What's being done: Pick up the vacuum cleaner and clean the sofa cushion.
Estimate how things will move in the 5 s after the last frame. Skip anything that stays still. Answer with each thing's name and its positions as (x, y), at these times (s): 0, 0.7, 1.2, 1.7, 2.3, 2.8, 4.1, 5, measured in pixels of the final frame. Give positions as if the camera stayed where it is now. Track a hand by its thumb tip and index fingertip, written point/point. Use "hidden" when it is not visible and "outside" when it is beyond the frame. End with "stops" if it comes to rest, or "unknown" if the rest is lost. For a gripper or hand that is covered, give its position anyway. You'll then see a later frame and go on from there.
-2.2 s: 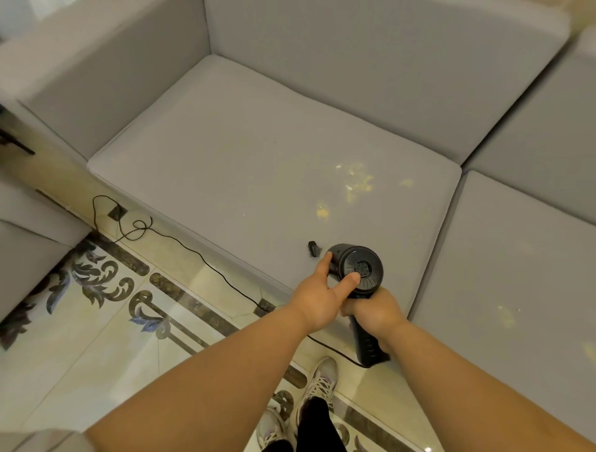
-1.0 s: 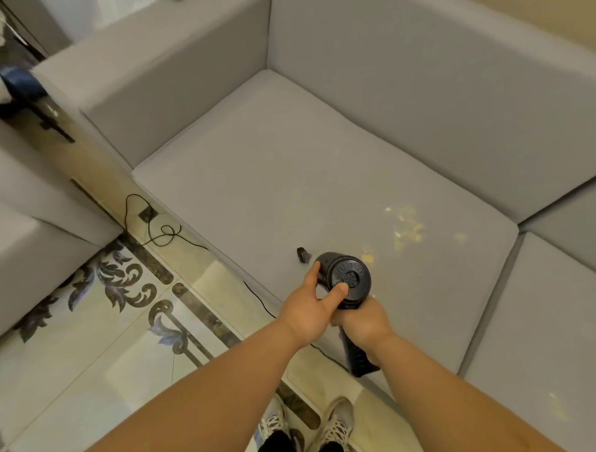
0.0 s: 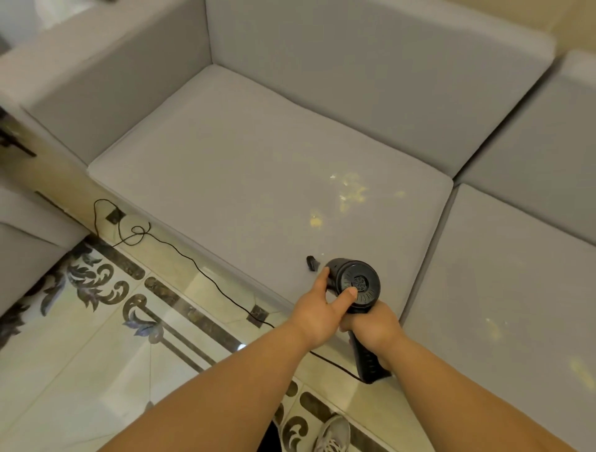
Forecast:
black handheld vacuum cleaner: (355, 291) (379, 298) (374, 273) (359, 216) (362, 230) (375, 254) (368, 235) (377, 264)
left hand: (354, 286)/(326, 264) (380, 293)/(348, 268) (371, 266)/(345, 245) (357, 207)/(334, 191) (358, 221)/(336, 207) (374, 246)/(346, 229) (364, 227)/(338, 212) (376, 256)/(346, 239)
right hand: (341, 328)/(341, 316) (363, 329)/(362, 315) (354, 304)/(355, 291) (340, 244)/(341, 235) (345, 259)/(345, 251) (359, 287)/(357, 276) (351, 265)/(351, 256) (361, 296)/(361, 284)

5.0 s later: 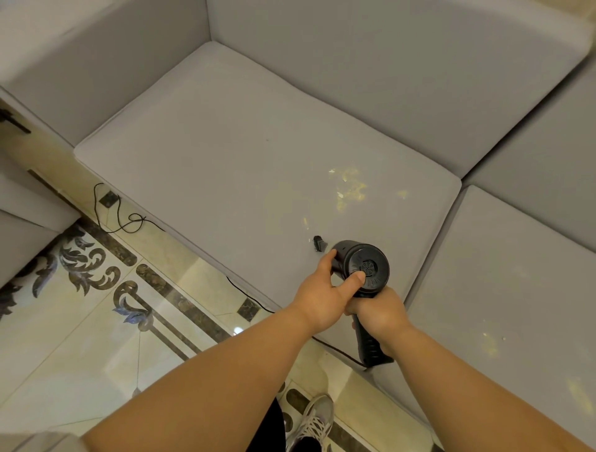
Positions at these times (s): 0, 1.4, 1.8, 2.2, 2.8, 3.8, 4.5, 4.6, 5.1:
black handheld vacuum cleaner: (363, 277) (369, 274) (363, 285) (334, 278) (374, 278) (400, 199) (373, 151) (376, 155) (390, 193)
left hand: (361, 270)/(333, 246) (369, 273)/(340, 242) (362, 283)/(332, 256) (332, 277)/(304, 250) (373, 277)/(339, 248) (400, 191)/(370, 174) (371, 138)/(348, 133) (374, 142)/(349, 137) (390, 181)/(360, 174)
right hand: (344, 310)/(346, 297) (348, 307)/(346, 297) (343, 316)/(343, 308) (316, 309)/(316, 296) (356, 308)/(356, 297) (377, 232)/(378, 218) (355, 179)/(356, 172) (358, 184)/(359, 178) (373, 227)/(372, 220)

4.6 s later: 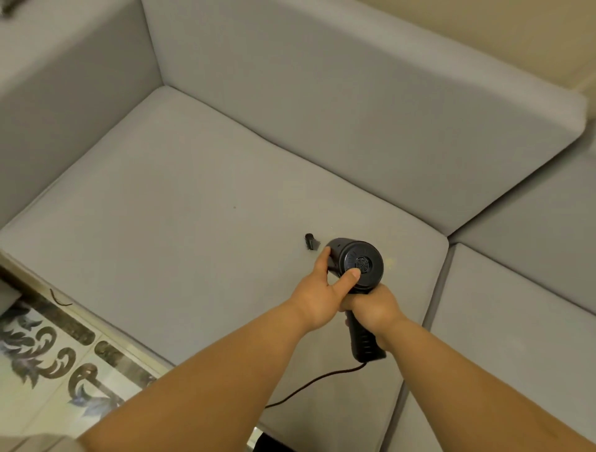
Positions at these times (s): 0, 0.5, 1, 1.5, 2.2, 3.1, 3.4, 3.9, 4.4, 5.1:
black handheld vacuum cleaner: (359, 274) (379, 333) (345, 266) (346, 288) (357, 321) (362, 355) (367, 361) (328, 322) (384, 348) (312, 235)
left hand: (356, 268)/(326, 244) (379, 333)/(341, 301) (340, 263)/(310, 238) (340, 287)/(314, 260) (353, 323)/(319, 288) (361, 359)/(325, 321) (367, 369)/(327, 326) (325, 323)/(292, 294) (385, 352)/(345, 315) (306, 230)/(282, 212)
right hand: (340, 308)/(340, 299) (362, 379)/(360, 362) (327, 299)/(327, 282) (329, 327)/(329, 310) (341, 361)/(339, 345) (348, 402)/(346, 384) (353, 414)/(349, 390) (316, 364)/(313, 342) (370, 397)/(366, 377) (297, 268)/(300, 254)

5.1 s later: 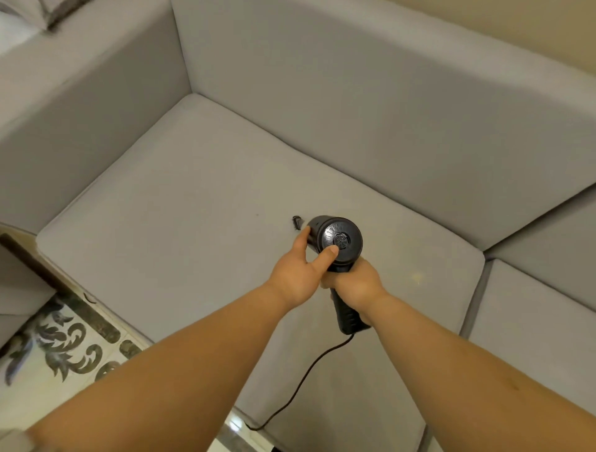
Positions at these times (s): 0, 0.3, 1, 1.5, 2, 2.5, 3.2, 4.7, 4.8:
black handheld vacuum cleaner: (338, 250) (354, 278) (457, 421) (442, 330) (401, 275) (432, 359) (425, 334) (421, 366) (412, 344)
left hand: (333, 245)/(308, 224) (351, 274)/(322, 249) (470, 434)/(409, 375) (448, 334)/(405, 291) (398, 268)/(371, 244) (435, 362)/(397, 321) (426, 337)/(388, 294) (423, 375)/(382, 324) (411, 350)/(374, 305)
right hand: (322, 284)/(325, 269) (338, 316)/(339, 300) outside/(435, 450) (418, 382)/(423, 348) (378, 311)/(384, 289) (408, 406)/(409, 375) (399, 378)/(403, 346) (396, 413)/(399, 381) (388, 388)/(390, 359)

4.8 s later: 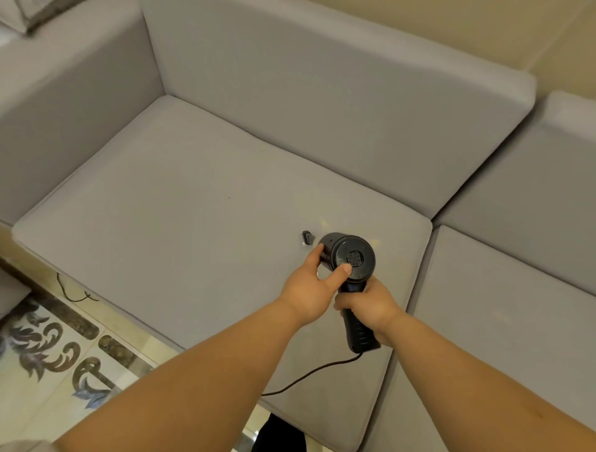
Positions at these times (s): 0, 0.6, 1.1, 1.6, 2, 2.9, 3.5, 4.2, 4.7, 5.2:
black handheld vacuum cleaner: (351, 267) (361, 285) (373, 335) (358, 309) (403, 332) (321, 298) (369, 238) (373, 218) (408, 280) (418, 294)
left hand: (346, 263)/(321, 241) (357, 282)/(330, 260) (370, 338)/(339, 304) (356, 308)/(327, 281) (405, 336)/(369, 300) (319, 300)/(293, 274) (366, 232)/(339, 210) (370, 210)/(345, 198) (408, 276)/(374, 254) (421, 292)/(384, 266)
right hand: (334, 306)/(337, 286) (345, 329)/(348, 310) (356, 378)/(357, 354) (344, 350)/(344, 330) (385, 375)/(383, 354) (311, 341)/(309, 319) (349, 275)/(350, 262) (359, 255)/(358, 248) (394, 322)/(390, 310) (406, 338)/(402, 322)

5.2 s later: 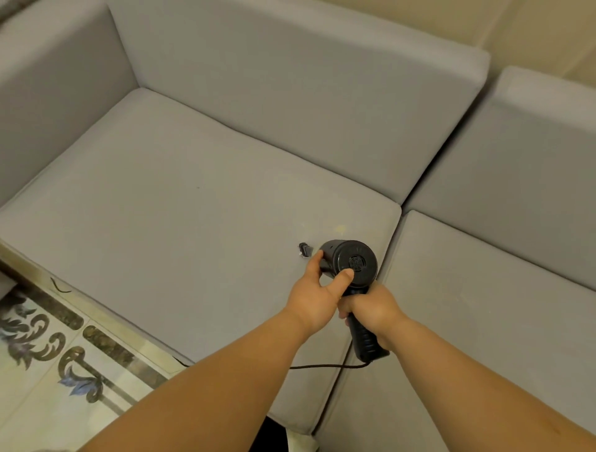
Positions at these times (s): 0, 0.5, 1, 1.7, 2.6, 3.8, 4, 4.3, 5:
black handheld vacuum cleaner: (353, 272) (329, 220) (349, 261) (389, 276) (379, 283) (358, 237) (361, 249) (368, 276) (376, 270)
left hand: (350, 269)/(323, 246) (322, 212)/(304, 198) (345, 255)/(319, 236) (387, 273)/(358, 243) (377, 279)/(350, 254) (354, 229)/(335, 213) (356, 242)/(336, 224) (366, 271)/(342, 248) (372, 267)/(346, 240)
right hand: (340, 315)/(340, 301) (314, 255)/(317, 245) (333, 302)/(334, 289) (366, 314)/(368, 300) (360, 325)/(360, 312) (337, 272)/(343, 261) (339, 285)/(342, 274) (348, 316)/(350, 305) (356, 310)/(356, 293)

